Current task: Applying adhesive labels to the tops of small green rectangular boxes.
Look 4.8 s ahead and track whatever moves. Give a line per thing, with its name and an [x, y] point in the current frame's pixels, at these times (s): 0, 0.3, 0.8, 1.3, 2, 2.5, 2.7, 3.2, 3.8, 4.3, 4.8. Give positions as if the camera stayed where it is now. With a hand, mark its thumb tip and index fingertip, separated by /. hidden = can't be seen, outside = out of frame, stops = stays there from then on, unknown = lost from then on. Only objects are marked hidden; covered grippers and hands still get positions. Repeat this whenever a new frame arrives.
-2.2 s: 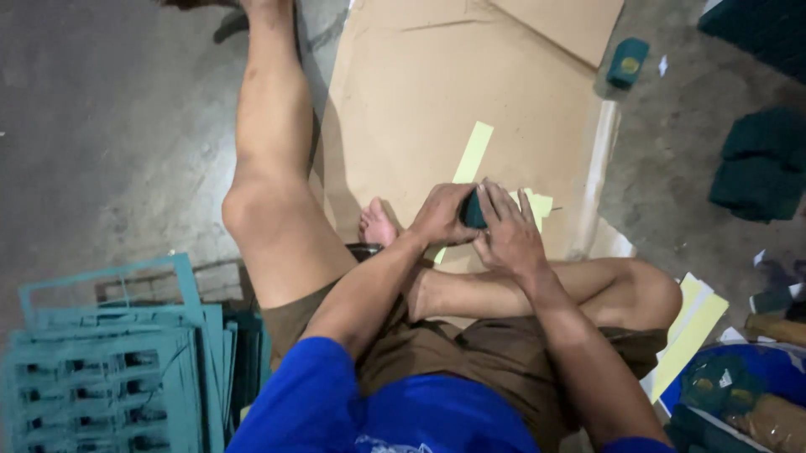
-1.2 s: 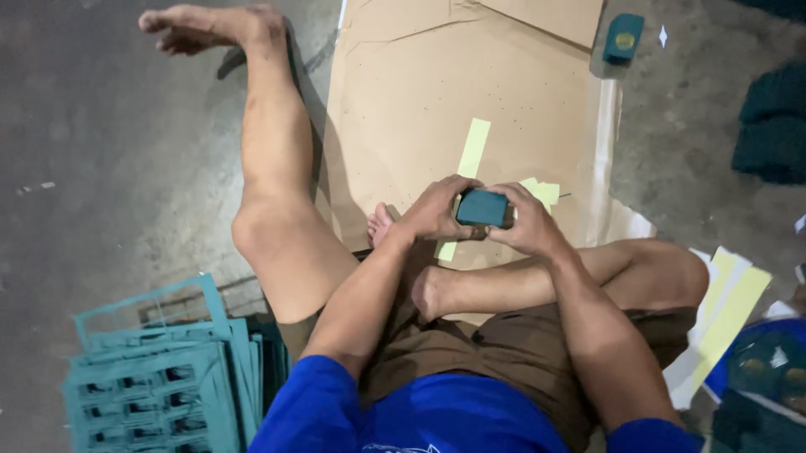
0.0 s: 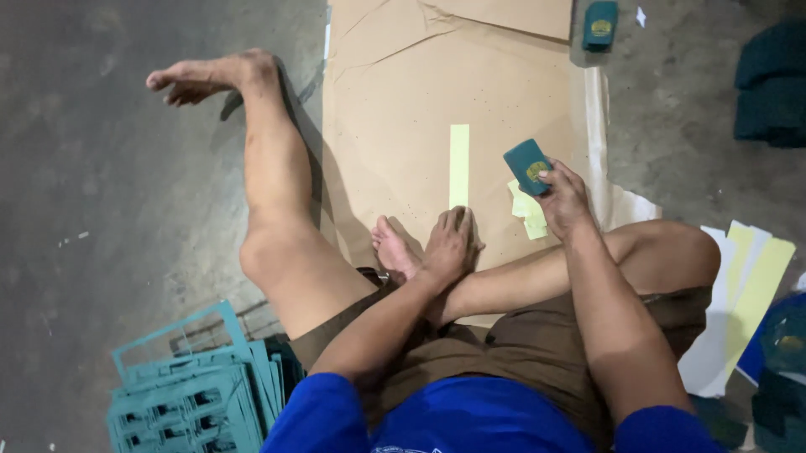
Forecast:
green box-shaped stack with gold emblem: [529, 167] [522, 162] [478, 190] [462, 187] [477, 189] [477, 194] [478, 194] [476, 190] stops
long yellow adhesive strip: [458, 191] [452, 197] [446, 195] [452, 209] [463, 211] stops
left hand: [477, 246]/[465, 208] [478, 255]/[453, 220] [475, 251]/[463, 226] [480, 256]/[468, 234] [457, 220]/[440, 179] [461, 216]/[460, 172] [461, 213]/[462, 175] [450, 208]/[444, 195] [454, 200]/[457, 208] [451, 200]/[451, 209] [441, 202]/[446, 208]
right hand: [543, 175]/[534, 158] [538, 169]/[527, 154] [493, 184]/[479, 174] [474, 179]/[468, 177] [502, 186]/[500, 149] [497, 207]/[487, 183] [499, 203]/[488, 184] [508, 208]/[509, 170] [502, 220]/[479, 184] [503, 215]/[486, 181] [504, 208]/[501, 181]

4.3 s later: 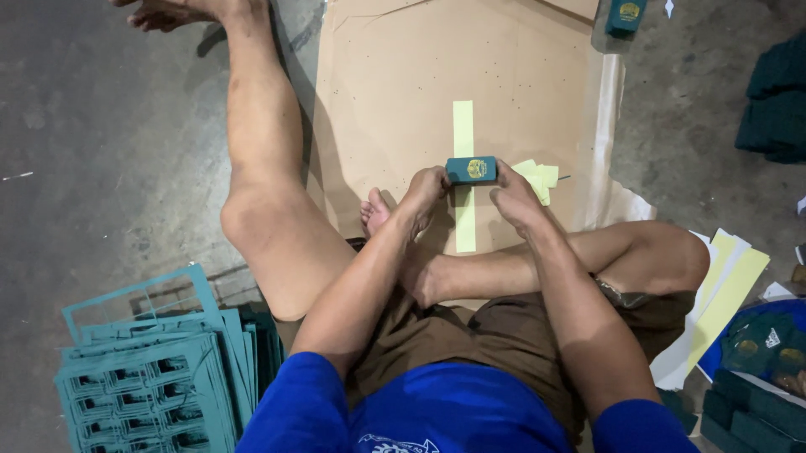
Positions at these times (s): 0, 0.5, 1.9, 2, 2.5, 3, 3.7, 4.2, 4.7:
long yellow adhesive strip: [465, 191] [465, 191] [465, 191] [465, 191] [465, 191] [465, 191] [474, 151] [474, 154] [481, 149]
left hand: [445, 176]/[445, 186] [435, 177]/[439, 184] [441, 179]/[446, 147] [442, 179]/[446, 147] [444, 197]/[430, 197] [457, 218]/[447, 214] [464, 197]/[460, 191] [461, 198]/[455, 195] [464, 200]/[461, 198]
right hand: [497, 199]/[483, 161] [497, 191]/[497, 162] [482, 182]/[481, 161] [482, 182]/[481, 161] [498, 192]/[504, 169] [482, 216]/[480, 210] [474, 201]/[475, 191] stops

